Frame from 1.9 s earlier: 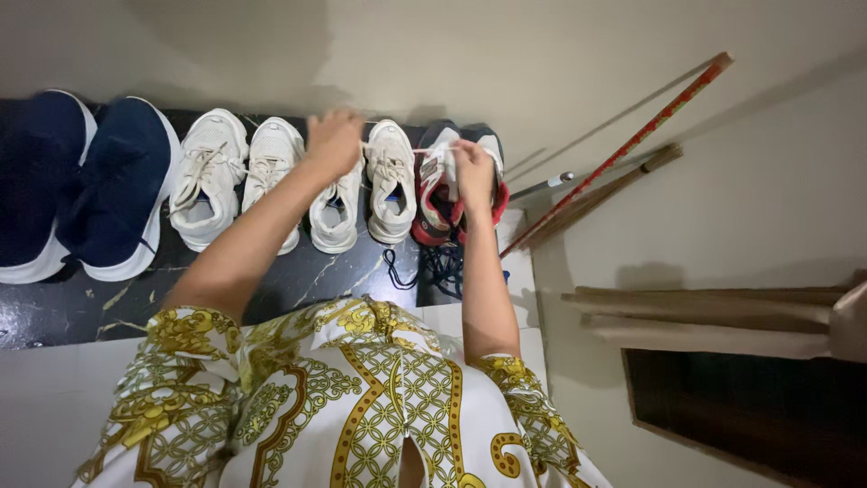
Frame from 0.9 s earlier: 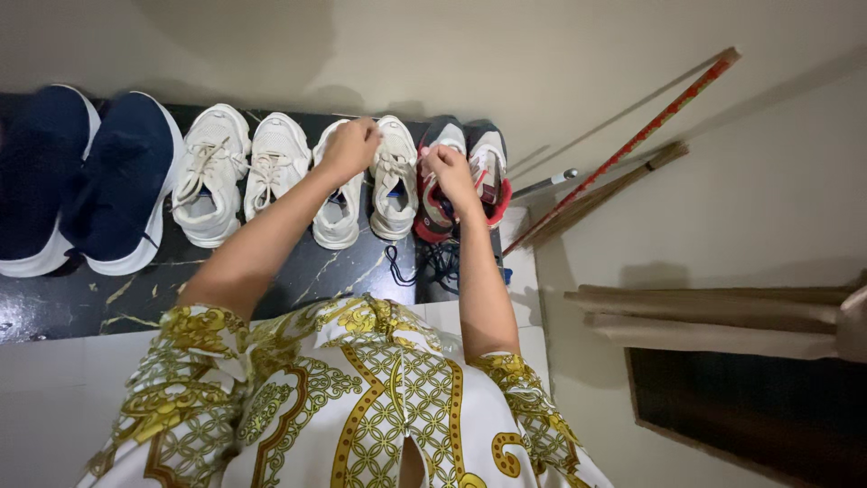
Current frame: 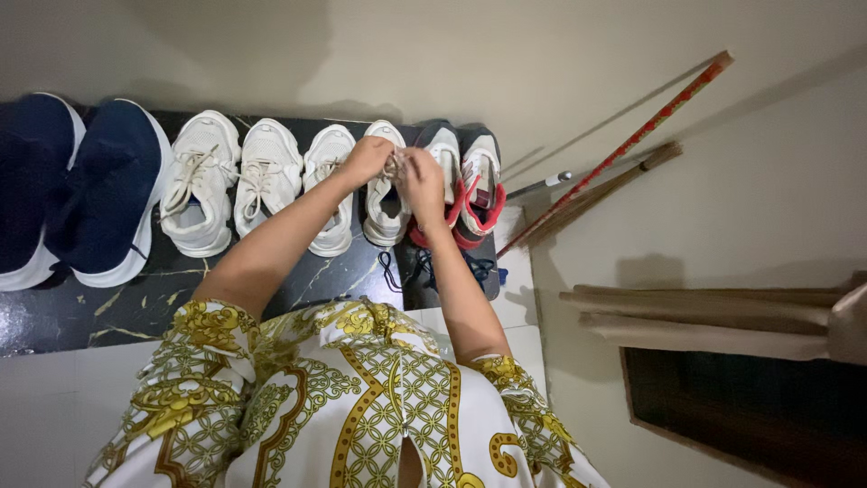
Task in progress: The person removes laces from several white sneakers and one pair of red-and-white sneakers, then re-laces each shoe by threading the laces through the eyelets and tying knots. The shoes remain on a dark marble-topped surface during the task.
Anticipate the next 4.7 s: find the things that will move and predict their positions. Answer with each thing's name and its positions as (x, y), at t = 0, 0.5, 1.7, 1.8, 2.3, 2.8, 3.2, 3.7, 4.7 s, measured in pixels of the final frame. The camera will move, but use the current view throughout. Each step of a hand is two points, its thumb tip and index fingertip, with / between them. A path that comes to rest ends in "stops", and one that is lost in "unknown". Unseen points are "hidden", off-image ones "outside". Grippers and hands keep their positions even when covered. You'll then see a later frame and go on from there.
dark navy shoelace: (392, 274) (392, 274) (392, 274) (392, 274) (392, 274) (419, 252) (472, 186) (423, 119) (443, 128)
left hand: (392, 143)/(394, 153) (393, 168)/(401, 158) (381, 196)/(380, 192) (380, 192)/(381, 186) (408, 192)/(408, 179) (434, 196)/(433, 196) (450, 164)/(445, 161) (334, 70)/(341, 78) (413, 110)/(405, 131)
right hand: (407, 161)/(405, 151) (397, 171)/(406, 167) (423, 157)/(428, 157) (421, 156)/(428, 155) (396, 220)/(399, 234) (413, 237)/(416, 238) (472, 178)/(466, 180) (504, 164)/(498, 177) (495, 153)/(489, 143)

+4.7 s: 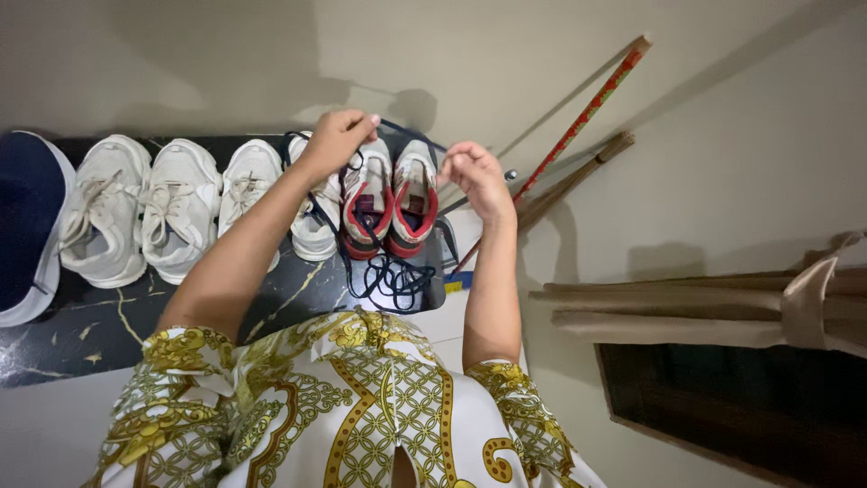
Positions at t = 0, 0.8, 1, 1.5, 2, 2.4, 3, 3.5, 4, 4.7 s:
dark navy shoelace: (400, 130) (362, 232) (360, 231) (358, 231) (358, 234) (358, 234) (352, 237) (353, 240) (355, 238) (364, 239)
left hand: (375, 119)/(370, 140) (368, 174)/(369, 175) (372, 180)/(371, 174) (377, 180)/(375, 165) (378, 179)/(373, 166) (377, 179)/(375, 168) (370, 176)/(371, 171) (368, 172)/(363, 170) (370, 191)/(367, 159) (369, 184)/(357, 159)
right hand: (458, 155)/(451, 146) (413, 147)/(410, 144) (397, 157)/(398, 154) (393, 162)/(393, 161) (391, 164)/(387, 160) (391, 163)/(389, 162) (387, 164)/(386, 165) (376, 179)/(375, 164) (371, 154)/(376, 153) (385, 146)/(382, 134)

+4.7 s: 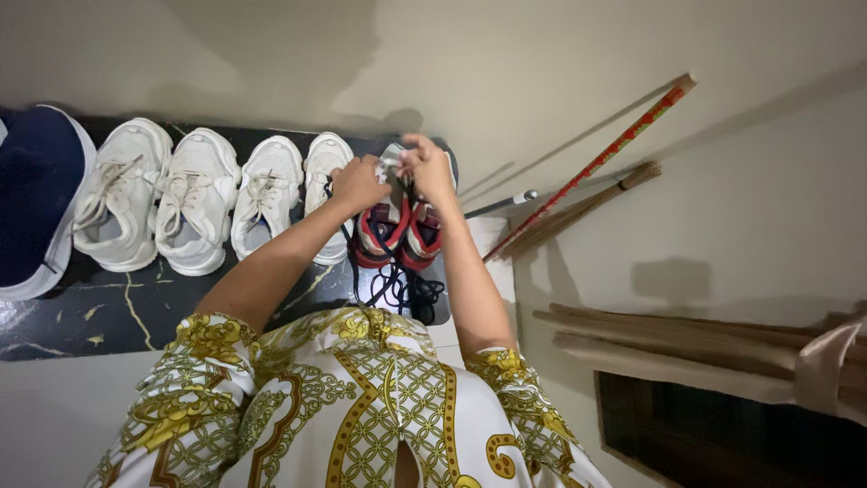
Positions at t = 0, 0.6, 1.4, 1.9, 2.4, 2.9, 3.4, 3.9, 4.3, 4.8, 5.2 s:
left hand: (387, 187)/(376, 162) (384, 177)/(381, 169) (383, 175)/(382, 165) (383, 175)/(383, 164) (384, 174)/(382, 166) (383, 179)/(379, 163) (383, 176)/(380, 166) (386, 179)/(382, 170) (381, 177)/(376, 173) (379, 170)/(379, 165) (378, 171)/(379, 163)
right hand: (405, 151)/(404, 139) (398, 171)/(401, 172) (394, 171)/(397, 169) stops

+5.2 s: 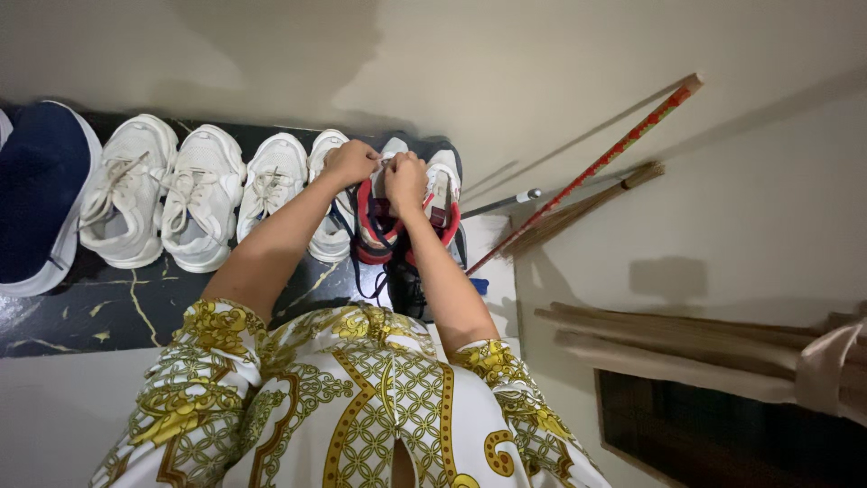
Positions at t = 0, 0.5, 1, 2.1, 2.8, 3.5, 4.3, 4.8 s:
dark navy shoelace: (375, 230) (374, 232) (387, 200) (380, 210) (371, 131) (387, 204) (341, 140) (389, 163)
left hand: (377, 166)/(378, 158) (372, 157)/(374, 160) (395, 180)/(390, 164) (381, 143)/(384, 152) (344, 81)/(355, 97) (379, 160)/(383, 150) (250, 108)/(241, 101) (384, 157)/(370, 171)
right hand: (391, 165)/(394, 166) (387, 162)/(391, 159) (392, 126)/(396, 137) (411, 144)/(415, 158) (410, 145)/(407, 160) (401, 180)/(395, 147) (421, 179)/(409, 157) (422, 167)/(429, 176)

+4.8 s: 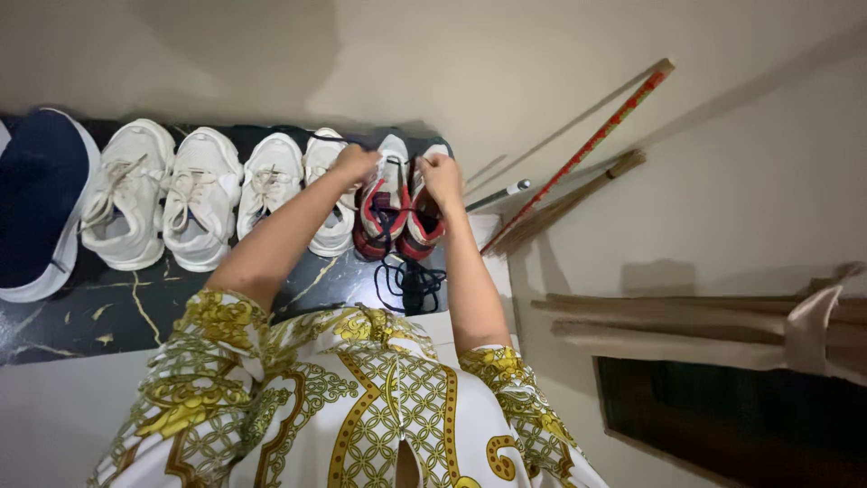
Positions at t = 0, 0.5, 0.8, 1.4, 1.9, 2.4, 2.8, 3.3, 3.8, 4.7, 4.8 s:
dark navy shoelace: (386, 157) (453, 92) (447, 83) (328, 142) (365, 147) (364, 127) (403, 104) (464, 41) (465, 7) (433, 38) (416, 71)
left hand: (382, 151)/(368, 166) (419, 43)/(424, 62) outside/(461, 14) (381, 142)/(378, 133) (343, 150)/(340, 149) (352, 115)/(351, 118) (394, 26)/(425, 61) unknown
right hand: (419, 161)/(426, 169) (485, 47)/(465, 52) (481, 22)/(466, 13) (411, 170)/(394, 141) (409, 172)/(391, 152) (416, 158)/(432, 128) (425, 130)/(428, 134) (525, 18)/outside outside outside (463, 57)/(460, 21)

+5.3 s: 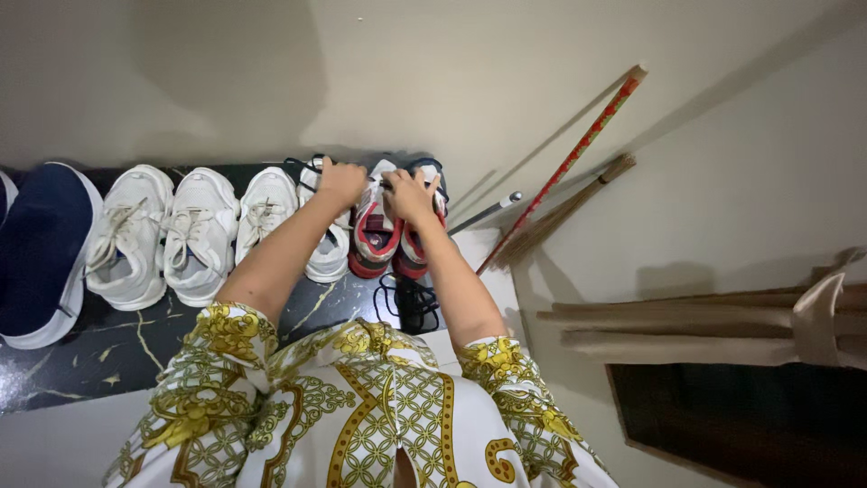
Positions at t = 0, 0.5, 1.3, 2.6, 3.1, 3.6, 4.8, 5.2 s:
dark navy shoelace: (368, 169) (376, 172) (344, 167) (373, 183) (373, 185) (369, 181) (371, 151) (365, 146)
left hand: (358, 180)/(359, 177) (362, 170)/(355, 158) (382, 204)/(370, 197) (370, 196)/(371, 188) (365, 195)/(368, 188) (367, 184)/(364, 188) (378, 193)/(375, 187) (373, 163)/(373, 162)
right hand: (385, 194)/(383, 175) (413, 176)/(407, 162) (421, 170)/(422, 166) (386, 196)/(390, 194) (384, 194)/(386, 194) (378, 193)/(380, 194) (409, 88)/(395, 81) (390, 164)/(387, 139)

